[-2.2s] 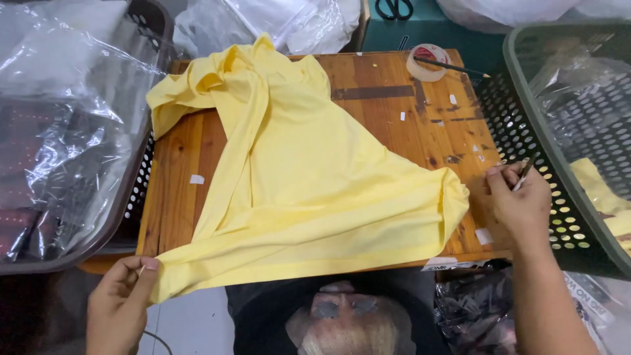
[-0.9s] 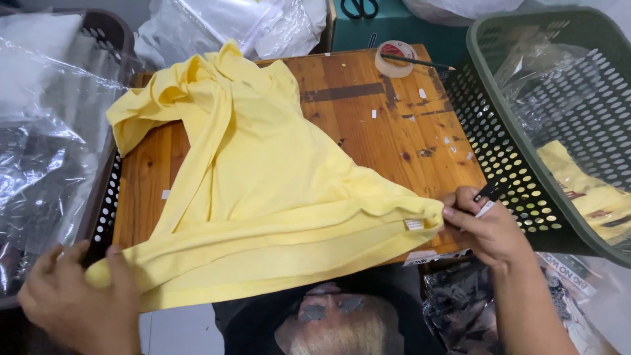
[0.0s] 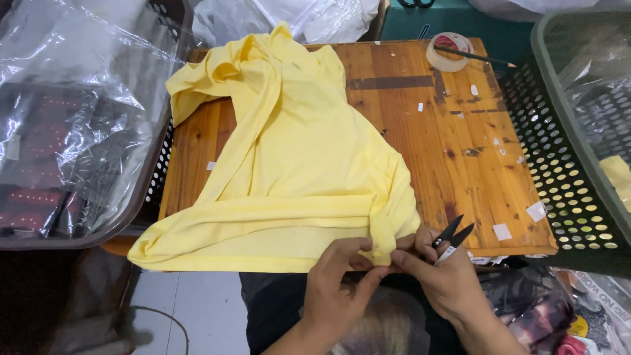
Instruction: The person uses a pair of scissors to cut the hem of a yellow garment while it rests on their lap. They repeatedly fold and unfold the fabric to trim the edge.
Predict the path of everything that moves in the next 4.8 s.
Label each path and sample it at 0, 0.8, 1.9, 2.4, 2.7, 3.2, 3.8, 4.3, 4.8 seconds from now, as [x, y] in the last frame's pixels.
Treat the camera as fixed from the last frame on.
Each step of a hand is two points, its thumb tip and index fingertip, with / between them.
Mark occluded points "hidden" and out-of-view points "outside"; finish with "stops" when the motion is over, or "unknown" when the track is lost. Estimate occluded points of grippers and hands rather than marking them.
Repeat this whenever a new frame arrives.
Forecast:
black thread snips: [449, 241] [441, 254] [430, 259] [431, 259] [438, 265] [439, 313] [408, 295] stops
left hand: [384, 268]/[371, 247] [355, 264]/[357, 274] [359, 274]/[350, 286] [376, 283]/[363, 261] [365, 281]/[365, 281] [386, 286]/[387, 284] [390, 287]/[389, 285] [390, 291]/[388, 291] [392, 292]/[391, 292]
right hand: [396, 257]/[431, 261] [388, 262]/[425, 271] [382, 266]/[417, 275] [384, 267]/[417, 275] [389, 270]/[426, 280] [444, 306]/[438, 325] [414, 295]/[412, 323] stops

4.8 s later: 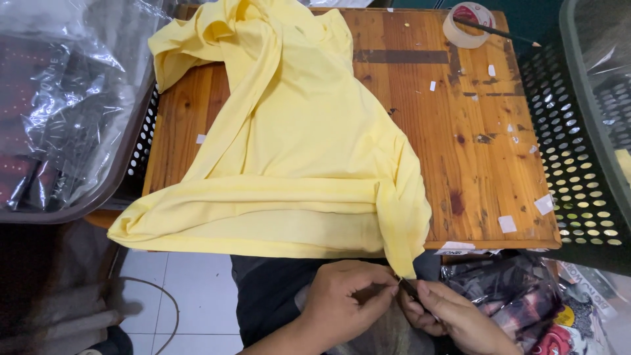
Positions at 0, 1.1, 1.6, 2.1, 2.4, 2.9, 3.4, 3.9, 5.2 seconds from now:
yellow T-shirt: [294, 137] [289, 138] [290, 142] [317, 169] [327, 176] [330, 172] [338, 148] [374, 165] [376, 155]
black thread snips: [410, 290] [427, 241] [400, 160] [449, 248] [419, 264] [373, 226] [469, 154] [501, 245] hidden
left hand: [394, 285]/[394, 285] [383, 274]/[357, 273] [343, 266]/[339, 267] [269, 260]/[265, 258] [283, 279]/[297, 319] [291, 254]/[294, 229] [189, 291]/[260, 223] [199, 243]/[255, 205] [207, 229]/[288, 198]
right hand: [417, 284]/[412, 312] [385, 247]/[418, 256] [379, 163]/[374, 122] [416, 255]/[447, 260] [380, 252]/[413, 263] [336, 232]/[375, 229] [423, 159]/[452, 178] [452, 243]/[482, 264] [383, 282]/[401, 292]

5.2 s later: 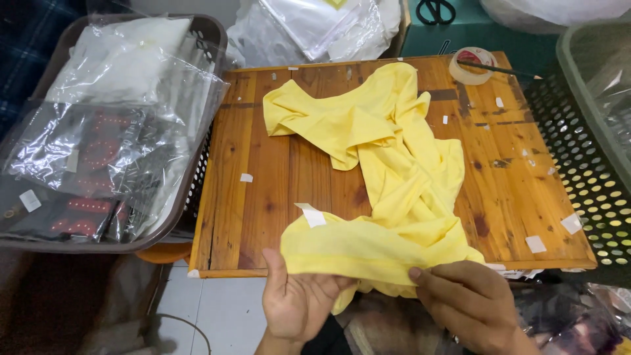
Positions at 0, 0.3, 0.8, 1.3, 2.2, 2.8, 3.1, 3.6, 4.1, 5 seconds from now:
black thread snips: hidden hidden [463, 327] [468, 322] [478, 312] [431, 296] stops
left hand: [265, 251]/[330, 223] [343, 272]/[348, 237] [365, 296]/[360, 250] [364, 288]/[395, 264] [378, 296]/[384, 252] [408, 307]/[409, 280] [411, 309]/[408, 278] [412, 310]/[400, 264] stops
right hand: [419, 293]/[436, 301] [427, 288]/[448, 305] [429, 286]/[451, 308] [433, 291]/[456, 316] outside/[467, 298] [450, 281]/[457, 298] [450, 275]/[461, 299] [450, 278]/[457, 298] [449, 276]/[460, 300] [450, 274]/[463, 302]

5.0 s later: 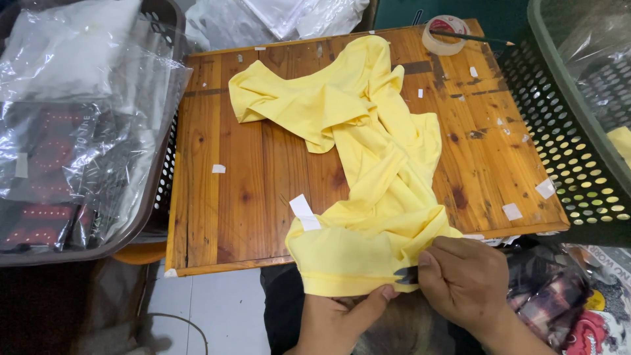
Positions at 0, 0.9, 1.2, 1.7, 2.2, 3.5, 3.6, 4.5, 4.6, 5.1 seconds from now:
left hand: [392, 290]/[380, 248] [393, 291]/[384, 251] [392, 289]/[384, 250] [392, 288]/[382, 248] [387, 287]/[387, 267] [390, 287]/[388, 269] [390, 287]/[385, 260] [392, 285]/[385, 253] stops

